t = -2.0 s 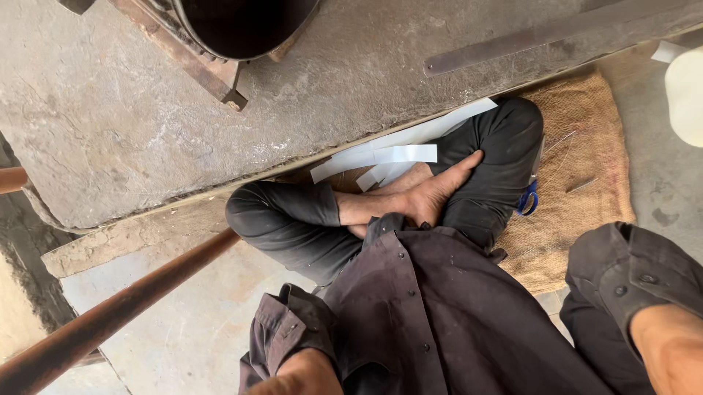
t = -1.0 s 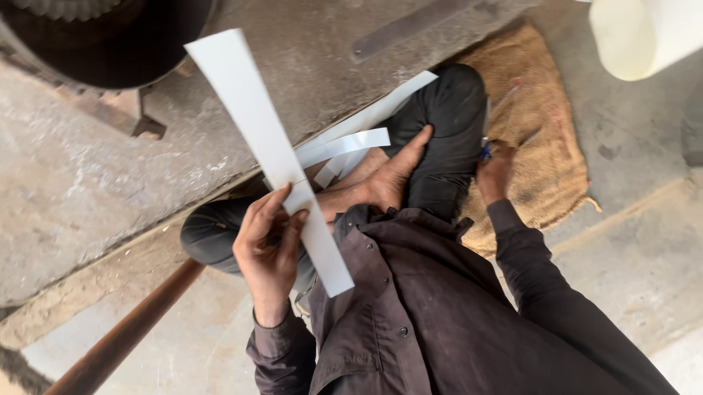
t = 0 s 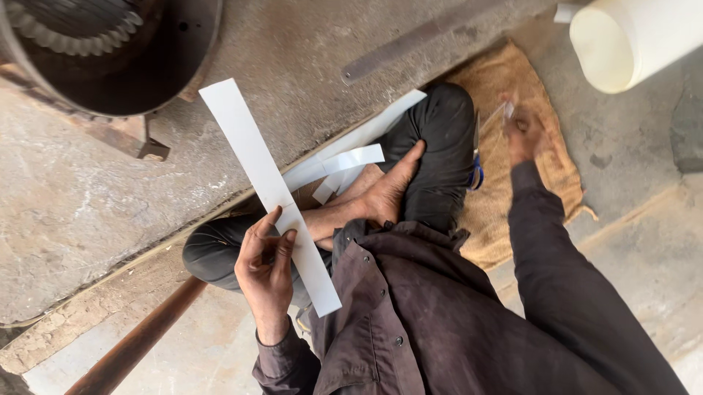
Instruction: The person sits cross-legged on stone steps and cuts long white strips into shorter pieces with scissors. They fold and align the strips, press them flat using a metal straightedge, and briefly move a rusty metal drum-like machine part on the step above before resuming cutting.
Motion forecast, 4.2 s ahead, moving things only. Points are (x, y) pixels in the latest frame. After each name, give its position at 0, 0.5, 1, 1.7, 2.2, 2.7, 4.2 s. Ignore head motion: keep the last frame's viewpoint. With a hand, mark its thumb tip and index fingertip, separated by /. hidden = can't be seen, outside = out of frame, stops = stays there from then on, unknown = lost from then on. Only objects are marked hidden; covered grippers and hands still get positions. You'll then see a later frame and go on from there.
blue-handled scissors: (477, 167) hidden hidden (427, 208) (398, 223) (397, 228) (404, 221)
long white strip: (271, 192) (312, 180) (292, 166) (288, 171) (314, 200) (334, 201) (343, 214)
left hand: (294, 235)/(279, 213) (316, 223)/(306, 196) (310, 220)/(290, 191) (307, 220)/(292, 190) (319, 248)/(309, 204) (344, 243)/(337, 202) (348, 235)/(341, 208)
right hand: (508, 106)/(517, 93) (467, 161)/(470, 142) (455, 167)/(460, 151) (441, 231)/(422, 201) (432, 243)/(392, 218) (426, 246)/(390, 221) (434, 238)/(401, 213)

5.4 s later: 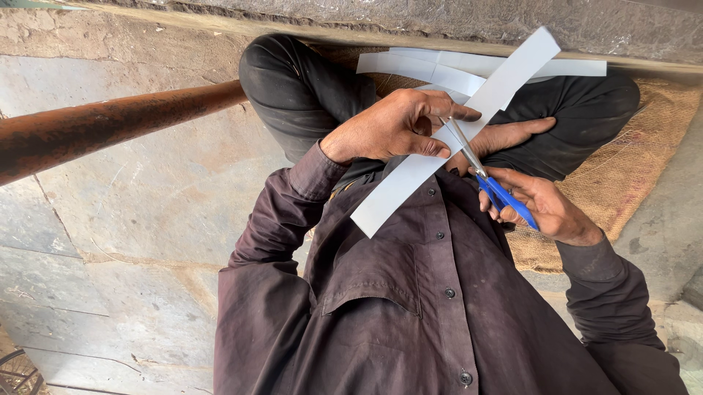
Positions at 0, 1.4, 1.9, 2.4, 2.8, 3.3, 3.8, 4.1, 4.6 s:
blue-handled scissors: (488, 181) (490, 183) (488, 183) (506, 182) (517, 178) (525, 179) (537, 181) stops
long white strip: (459, 129) (462, 132) (460, 130) (470, 102) (477, 79) (466, 73) (579, 138) (588, 135) (441, 46)
short white strip: hidden hidden hidden hidden (383, 176) (383, 166) (427, 70) stops
left hand: (448, 158)/(478, 114) (450, 163)/(483, 117) (450, 164)/(483, 114) (437, 154)/(469, 107) (430, 143)/(453, 111) (421, 126)/(439, 97) (493, 150)/(533, 135) (488, 157)/(512, 143) (417, 100)/(427, 83)
right hand: (503, 215)/(479, 171) (502, 217)/(483, 174) (502, 217)/(484, 177) (516, 210)/(509, 173) (530, 194)/(532, 173) (496, 99)/(506, 78) (649, 142)/(660, 128) (662, 105)/(669, 95) (558, 160)/(572, 143)

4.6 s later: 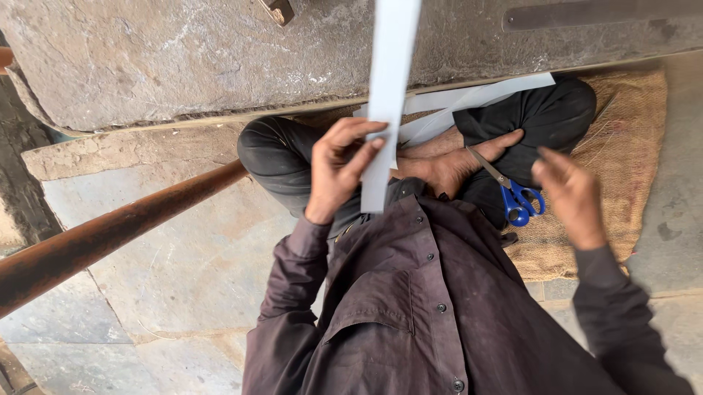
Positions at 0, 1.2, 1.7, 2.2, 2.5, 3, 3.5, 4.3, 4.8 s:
blue-handled scissors: (510, 189) (463, 216) (461, 207) (460, 207) (460, 207) (462, 205) (466, 205) (564, 190) (564, 190)
long white strip: (387, 99) (424, 150) (421, 163) (421, 166) (420, 165) (421, 165) (421, 160) (458, 102) (407, 110)
left hand: (379, 145)/(383, 130) (410, 189)/(422, 153) (414, 196)/(429, 155) (412, 195)/(430, 155) (413, 195)/(430, 154) (412, 190)/(413, 171) (408, 191)/(413, 161) (414, 165)/(422, 141) (404, 153)/(409, 128)
right hand: (534, 165)/(544, 146) (492, 250)/(458, 205) (482, 240)/(456, 198) (483, 238)/(456, 198) (482, 239)/(457, 198) (482, 238)/(458, 199) (484, 235)/(466, 196) (486, 123)/(483, 97) (510, 125)/(517, 103)

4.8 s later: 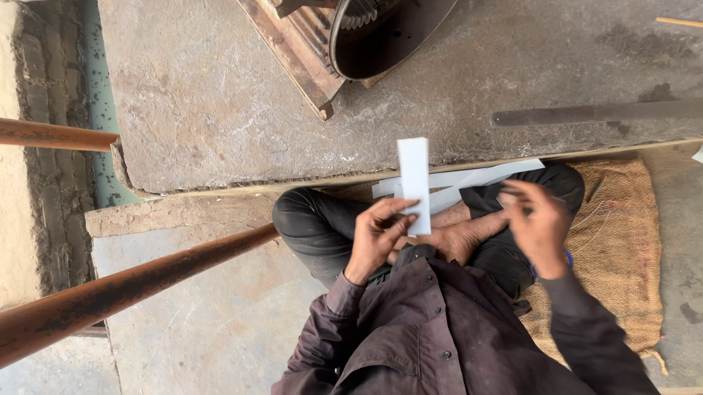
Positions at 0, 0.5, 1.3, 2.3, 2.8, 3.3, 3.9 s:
blue-handled scissors: (558, 259) (530, 239) (464, 236) (458, 233) (454, 237) (466, 239) (513, 230)
long white strip: (415, 187) (405, 161) (403, 153) (411, 159) (393, 165) (405, 169) (399, 168)
left hand: (413, 221)/(417, 201) (409, 204)/(408, 179) (410, 202)/(407, 173) (414, 210)/(411, 180) (402, 217)/(396, 187) (412, 219)/(407, 192) (406, 219)/(400, 191)
right hand: (503, 202)/(507, 185) (527, 267)/(546, 238) (481, 270)/(455, 242) (468, 264)/(450, 234) (467, 265)/(452, 234) (477, 270)/(461, 245) (512, 259)/(523, 225)

